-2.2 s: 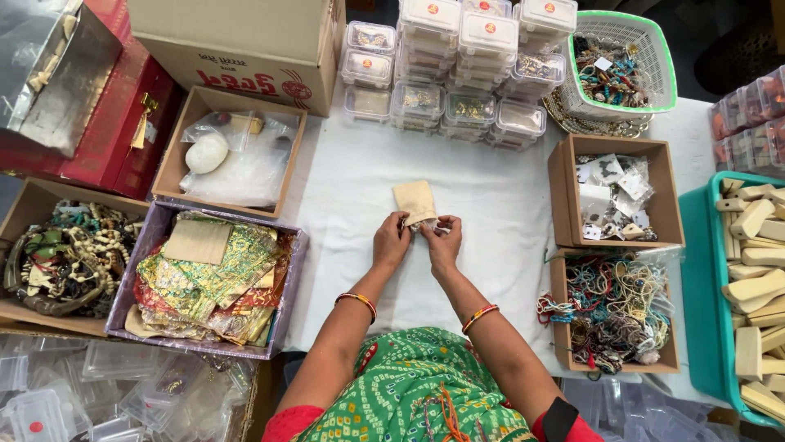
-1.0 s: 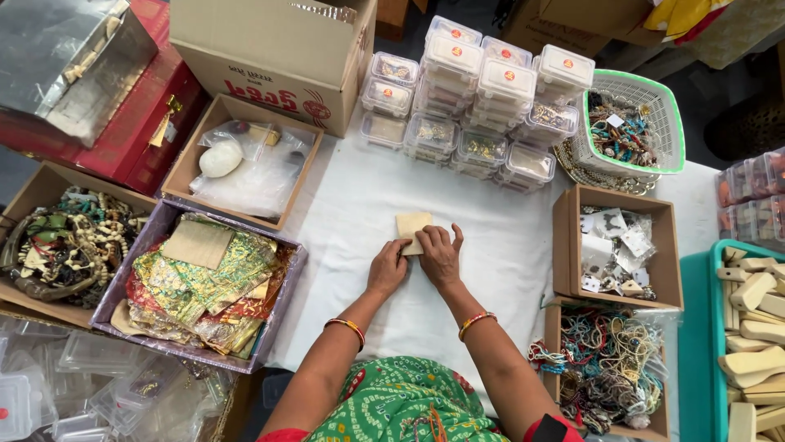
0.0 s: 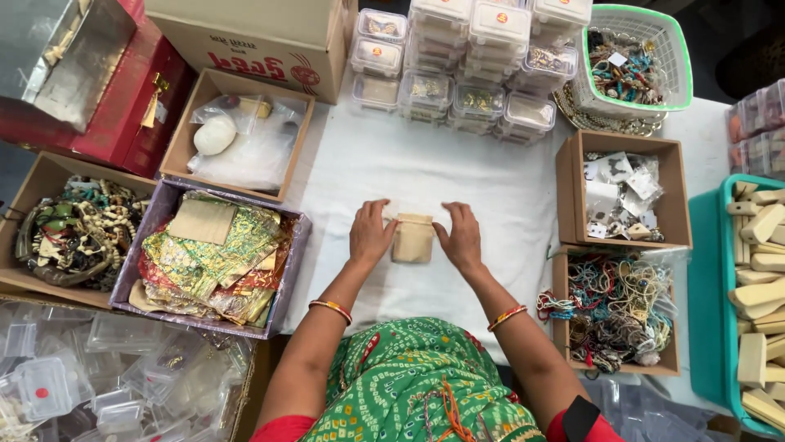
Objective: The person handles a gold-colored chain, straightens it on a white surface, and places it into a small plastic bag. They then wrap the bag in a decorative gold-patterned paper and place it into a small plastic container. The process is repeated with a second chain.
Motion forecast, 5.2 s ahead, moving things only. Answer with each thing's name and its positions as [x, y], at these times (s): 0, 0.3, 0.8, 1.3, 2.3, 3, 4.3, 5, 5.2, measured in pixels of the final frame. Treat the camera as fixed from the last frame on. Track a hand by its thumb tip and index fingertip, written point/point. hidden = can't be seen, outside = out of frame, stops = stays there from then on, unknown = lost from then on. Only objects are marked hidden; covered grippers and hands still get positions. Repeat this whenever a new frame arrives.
beige cloth drawstring pouch: [413, 238] [417, 244] [420, 249] stops
left hand: [400, 224]/[389, 206] [413, 241]/[412, 233] [410, 239]/[402, 230] [410, 243]/[402, 236] [417, 236]/[419, 234] [420, 231]/[421, 232] [419, 230]/[424, 226] [408, 238]/[416, 235] [409, 243]/[413, 237]
right hand: [434, 225]/[446, 204] [421, 240]/[426, 234] [429, 240]/[429, 235] [443, 239]/[445, 236] [429, 236]/[432, 229] [433, 240]/[425, 236] [430, 244]/[432, 234] [440, 244]/[431, 237] [437, 245]/[434, 238]

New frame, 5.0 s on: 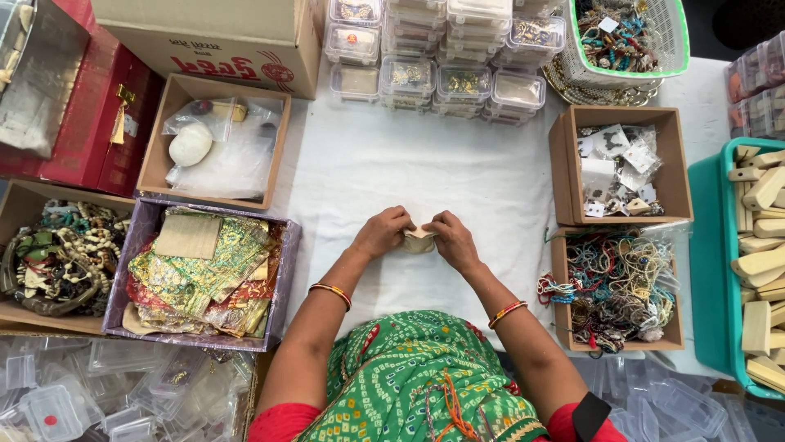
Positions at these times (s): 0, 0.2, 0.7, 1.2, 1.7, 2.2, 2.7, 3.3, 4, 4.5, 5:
beige cloth drawstring pouch: [418, 239] [418, 240] [416, 237] [418, 241] [418, 240] [426, 229] [419, 227] [424, 230] [457, 226] stops
left hand: [401, 230]/[409, 227] [403, 235]/[406, 229] [405, 230]/[408, 222] [404, 236]/[407, 233] [411, 243]/[405, 221] [416, 241]/[418, 235] [421, 231]/[409, 211] [419, 227]/[419, 229] [48, 425]/outside unknown
right hand: [435, 233]/[424, 227] [431, 235]/[427, 228] [428, 235]/[428, 223] [433, 240]/[431, 232] [428, 241]/[429, 218] [443, 227]/[437, 221] [432, 231]/[440, 217] [435, 225]/[433, 223] [467, 225]/[463, 218] stops

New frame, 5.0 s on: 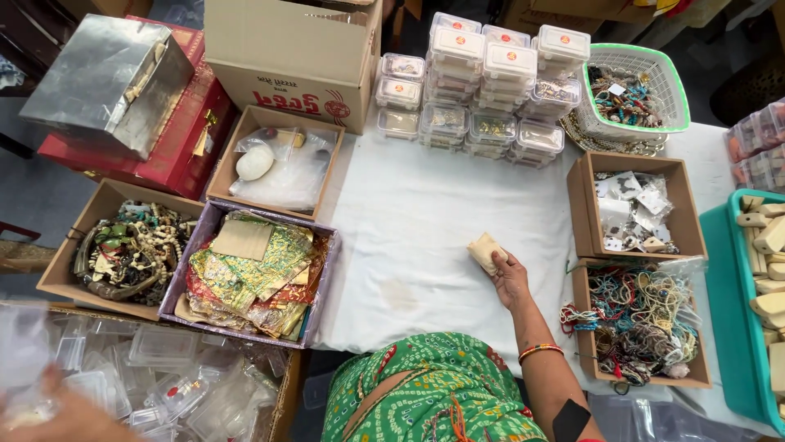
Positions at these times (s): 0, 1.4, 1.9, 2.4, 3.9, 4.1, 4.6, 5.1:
beige cloth drawstring pouch: [486, 253] [434, 237] [440, 246] [440, 251] [443, 257] [441, 255] [510, 165] [547, 125]
small clear plastic container: hidden [433, 233] [439, 245] [440, 248] [443, 257] [441, 255] [510, 165] [547, 126]
right hand: [496, 251]/[492, 245] [444, 237]/[454, 230] [447, 248]/[451, 237] [441, 254]/[482, 209] [452, 272]/[454, 249] [452, 271]/[454, 247] [517, 185]/[530, 153] [561, 137]/[555, 121]

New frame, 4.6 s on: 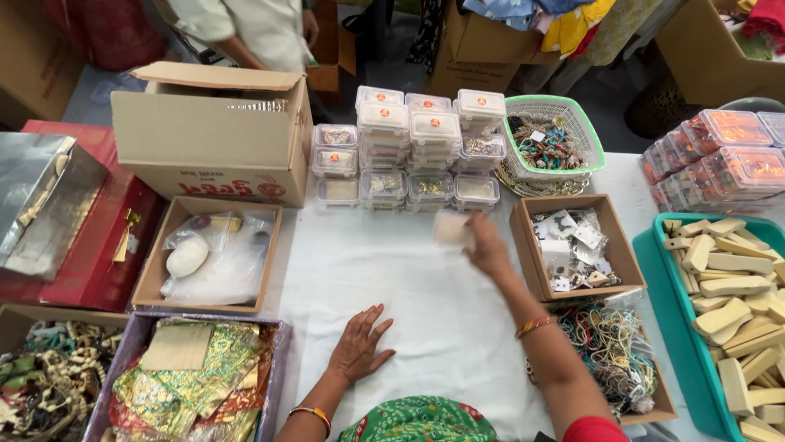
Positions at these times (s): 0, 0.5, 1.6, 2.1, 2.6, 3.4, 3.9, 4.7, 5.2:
beige cloth drawstring pouch: [453, 230] [480, 187] stops
small clear plastic container: [453, 230] [480, 188] stops
thin pale gold chain: hidden hidden hidden hidden [621, 347] [623, 340] [654, 329] [478, 323] [444, 338]
left hand: [394, 351]/[390, 319] [395, 351]/[385, 328] [388, 385]/[381, 365] [370, 336]/[357, 318] [369, 340]/[356, 322] [370, 340]/[356, 321] [387, 339]/[375, 319] [461, 306]/[461, 307] [409, 320]/[404, 323]
right hand: [461, 252]/[467, 222] [493, 200]/[485, 187] [538, 347]/[539, 340] [654, 331]/[655, 325] [631, 347]/[635, 341] [630, 339]/[637, 335] [674, 305]/[676, 297] [505, 309]/[510, 304] [485, 329]/[488, 320]

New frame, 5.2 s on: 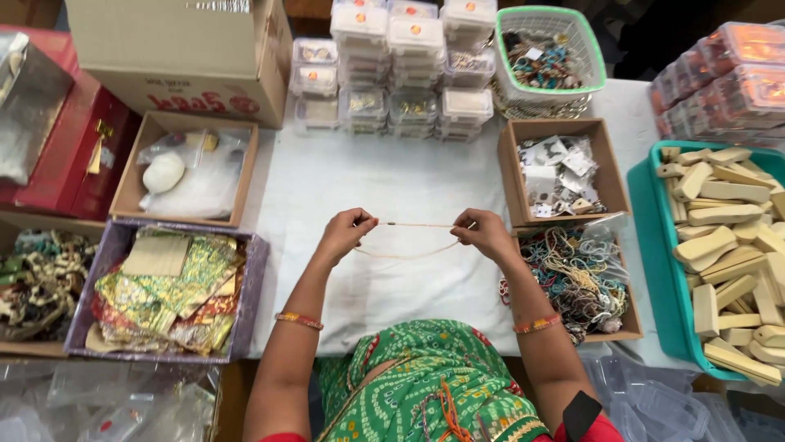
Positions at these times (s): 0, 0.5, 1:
left hand: [377, 220]/[372, 224] [382, 225]/[385, 215] [386, 227]/[383, 222]
right hand: [453, 233]/[458, 225] [389, 229]/[388, 225] [391, 228]/[394, 223]

